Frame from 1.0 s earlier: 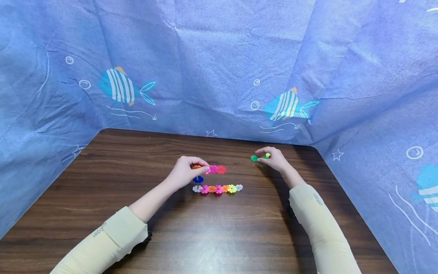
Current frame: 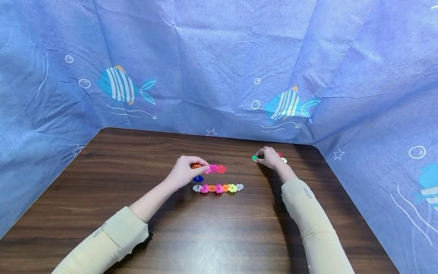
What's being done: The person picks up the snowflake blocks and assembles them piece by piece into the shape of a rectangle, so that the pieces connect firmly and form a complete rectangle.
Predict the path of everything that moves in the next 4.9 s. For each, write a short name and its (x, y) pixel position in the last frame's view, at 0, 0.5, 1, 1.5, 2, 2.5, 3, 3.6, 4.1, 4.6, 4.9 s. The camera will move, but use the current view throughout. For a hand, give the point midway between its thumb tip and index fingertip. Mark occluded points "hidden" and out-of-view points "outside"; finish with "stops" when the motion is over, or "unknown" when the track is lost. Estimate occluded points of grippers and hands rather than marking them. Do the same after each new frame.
dark green snowflake block: (255, 158) (254, 159) (252, 155) (249, 153) (241, 160) (232, 167) (230, 167) (228, 169) stops
right hand: (257, 159) (256, 159) (253, 155) (250, 154) (241, 160) (233, 168) (230, 168) (229, 172) (228, 171) (235, 168) (246, 165)

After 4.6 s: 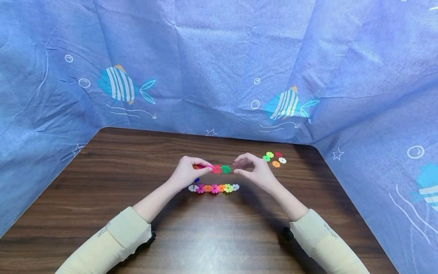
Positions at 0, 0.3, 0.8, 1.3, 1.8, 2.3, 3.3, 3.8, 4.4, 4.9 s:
orange snowflake block: (276, 164) (276, 164) (276, 164) (276, 164) (276, 163) (276, 163) (276, 158) (268, 153) (254, 154) (242, 167)
right hand: (235, 167) (246, 164) (264, 161) (275, 160) (277, 163) (277, 164) (277, 158) (269, 153) (256, 152) (244, 164)

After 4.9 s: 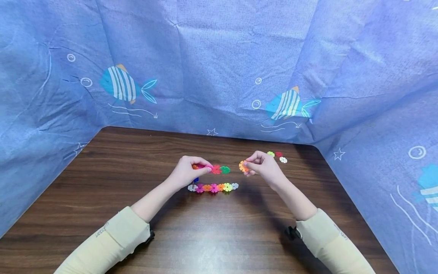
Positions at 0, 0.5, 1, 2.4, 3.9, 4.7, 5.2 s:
orange snowflake block: (244, 167) (237, 172) (236, 172) (234, 173) (230, 173) stops
left hand: (211, 170) (213, 170) (214, 171) (222, 174) stops
right hand: (245, 164) (239, 170) (239, 170) (237, 170) (232, 169) (252, 158) (261, 152)

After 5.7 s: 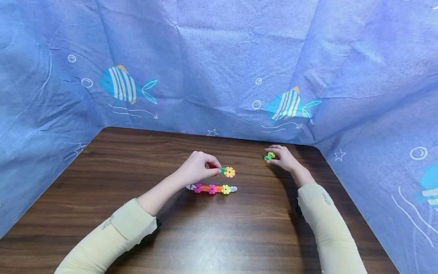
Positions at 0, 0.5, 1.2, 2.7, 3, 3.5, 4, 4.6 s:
light green snowflake block: (268, 158) (267, 159) (267, 160) (250, 156) (243, 163) (237, 166) (235, 168) (235, 170)
right hand: (268, 156) (269, 159) (270, 159) (253, 156) (246, 164) (240, 168) (238, 171) (237, 172)

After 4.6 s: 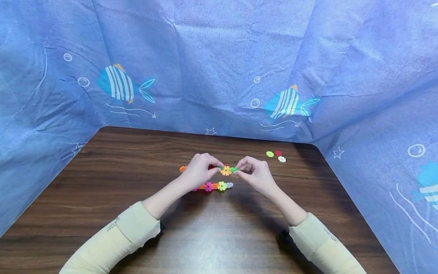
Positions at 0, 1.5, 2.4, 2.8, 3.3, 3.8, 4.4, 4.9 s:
multicolored snowflake block assembly: (208, 186) (205, 190) (215, 201) (218, 203) (220, 204) stops
dark green snowflake block: hidden (203, 158) (204, 170) (204, 175) stops
orange snowflake block: (226, 170) (208, 153) (208, 164) (207, 169) (208, 172) stops
light green snowflake block: (233, 169) (215, 149) (213, 160) (211, 163) (213, 167) stops
white snowflake block: (282, 159) (282, 159) (283, 160) (279, 161) (277, 163) (274, 162) (261, 155) (242, 161)
left hand: (222, 169) (204, 155) (204, 168) (204, 173) stops
right hand: (236, 171) (278, 157) (281, 160) (279, 162) (278, 165) (275, 162) (262, 156) (243, 163)

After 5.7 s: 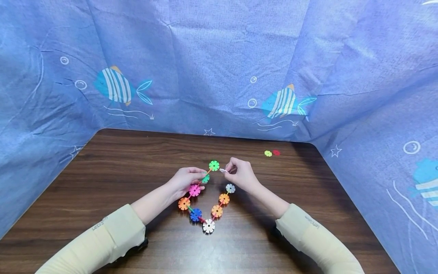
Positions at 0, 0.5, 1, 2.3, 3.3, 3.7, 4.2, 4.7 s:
multicolored snowflake block assembly: (220, 205) (221, 206) (225, 211) (228, 208) (229, 205) (230, 198) (229, 195) (228, 194)
orange snowflake block: (209, 171) (210, 173) (210, 175) (211, 172) (209, 168) (205, 167) (201, 168) (199, 169)
light green snowflake block: (214, 166) (214, 167) (213, 169) (214, 165) (212, 161) (206, 159) (202, 160) (199, 162)
white snowflake block: (223, 170) (221, 171) (221, 172) (222, 168) (219, 163) (214, 159) (209, 160) (207, 162)
left hand: (205, 175) (207, 176) (209, 172) (213, 165) (210, 161) (204, 160) (201, 159) (199, 162)
right hand: (226, 173) (223, 173) (223, 174) (221, 171) (222, 165) (237, 160) (256, 154) (265, 154)

